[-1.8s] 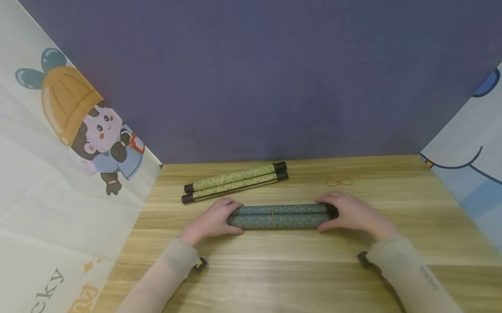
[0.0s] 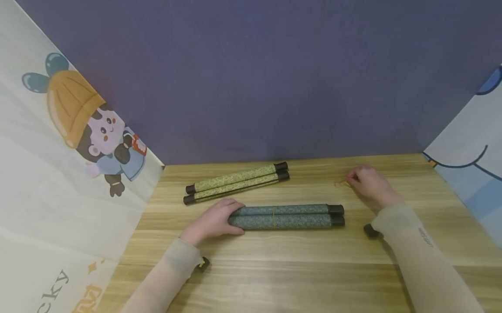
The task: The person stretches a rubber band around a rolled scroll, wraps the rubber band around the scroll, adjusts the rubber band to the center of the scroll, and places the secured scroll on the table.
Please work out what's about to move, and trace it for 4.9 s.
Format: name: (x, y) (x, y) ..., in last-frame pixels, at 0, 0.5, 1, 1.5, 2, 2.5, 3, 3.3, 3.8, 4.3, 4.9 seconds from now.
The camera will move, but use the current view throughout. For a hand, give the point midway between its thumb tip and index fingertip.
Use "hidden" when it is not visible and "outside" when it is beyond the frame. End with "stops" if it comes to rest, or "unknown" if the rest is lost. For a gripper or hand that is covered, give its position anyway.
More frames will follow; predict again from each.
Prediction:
thin tan rubber band: (342, 183) (342, 178) (335, 176) (297, 192) (283, 193) (283, 196) (273, 197) (270, 195) (273, 198) (282, 194) (287, 189)
left hand: (246, 220) (246, 220) (245, 220) (252, 197) (275, 192) (279, 204) (267, 195) (262, 185) (274, 190) (284, 197) (284, 202)
right hand: (352, 180) (352, 171) (339, 167) (305, 182) (289, 186) (291, 184) (286, 192) (279, 200) (273, 212) (276, 195) (284, 185)

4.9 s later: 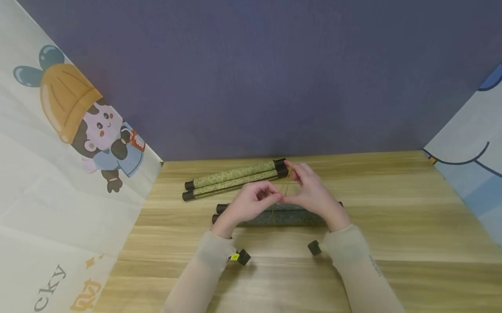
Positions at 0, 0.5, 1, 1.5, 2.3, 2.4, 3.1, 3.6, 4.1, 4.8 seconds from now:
thin tan rubber band: (286, 185) (286, 190) (287, 192) (288, 193) (294, 194) (294, 193) (295, 194) (296, 195) (297, 195) (301, 189)
left hand: (283, 199) (287, 203) (288, 204) (288, 205) (241, 175) (233, 173) (218, 182) (222, 184) stops
right hand: (283, 181) (280, 190) (281, 194) (283, 196) (289, 195) (289, 195) (290, 196) (290, 197) (291, 197) (295, 191)

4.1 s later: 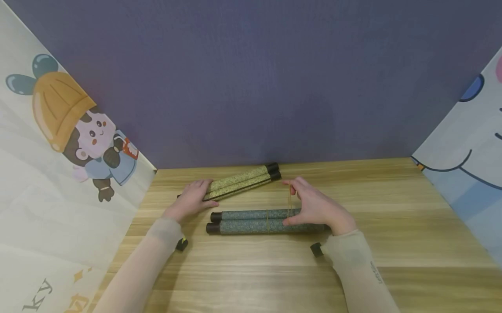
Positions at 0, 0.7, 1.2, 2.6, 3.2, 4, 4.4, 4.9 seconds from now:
yellow-green patterned scroll: (230, 185) (228, 183) (228, 188) (239, 188) (240, 186) (244, 192) stops
thin tan rubber band: (290, 202) (294, 195) (300, 200) (310, 190) (308, 187) (308, 194) stops
left hand: (217, 192) (216, 192) (210, 195) (216, 193) (218, 192) (221, 196) (223, 197) (224, 200)
right hand: (284, 203) (289, 198) (293, 201) (305, 187) (303, 186) (302, 192) stops

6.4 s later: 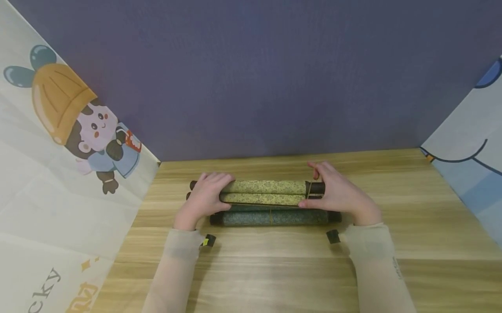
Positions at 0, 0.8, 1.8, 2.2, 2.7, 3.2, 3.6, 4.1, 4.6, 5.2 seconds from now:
yellow-green patterned scroll: (258, 192) (259, 195) (259, 201) (260, 202) (249, 186) (248, 179) (245, 185) (244, 184) (244, 185) (247, 182)
thin tan rubber band: (310, 189) (309, 192) (307, 206) (309, 204) (290, 183) (293, 166) (291, 176) (293, 175) (294, 180) (293, 175)
left hand: (235, 194) (236, 194) (235, 196) (235, 197) (226, 192) (227, 186) (224, 193) (224, 192) (225, 194) (227, 189)
right hand: (307, 183) (305, 187) (312, 181) (309, 175) (313, 168) (311, 163) (300, 180) (292, 183) (290, 184) (301, 178)

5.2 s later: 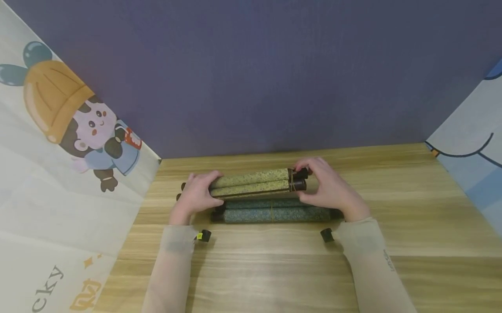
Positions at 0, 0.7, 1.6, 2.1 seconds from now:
thin tan rubber band: (292, 180) (296, 182) (298, 182) (298, 196)
right hand: (300, 183) (297, 185) (301, 184) (304, 194)

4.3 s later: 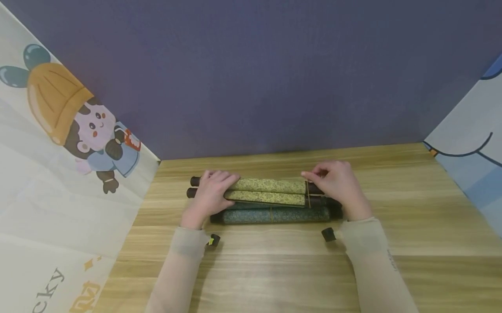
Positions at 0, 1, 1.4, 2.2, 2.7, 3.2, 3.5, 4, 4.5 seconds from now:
yellow-green patterned scroll: (257, 190) (260, 191) (261, 192) (258, 191) (253, 185) (252, 183) stops
thin tan rubber band: (307, 192) (311, 194) (307, 195) (305, 192) (302, 183) (298, 176) (297, 175) (296, 172) (296, 170)
right hand: (309, 177) (305, 178) (299, 182) (301, 180) (305, 174) (304, 178) (302, 179) (302, 175) (302, 174)

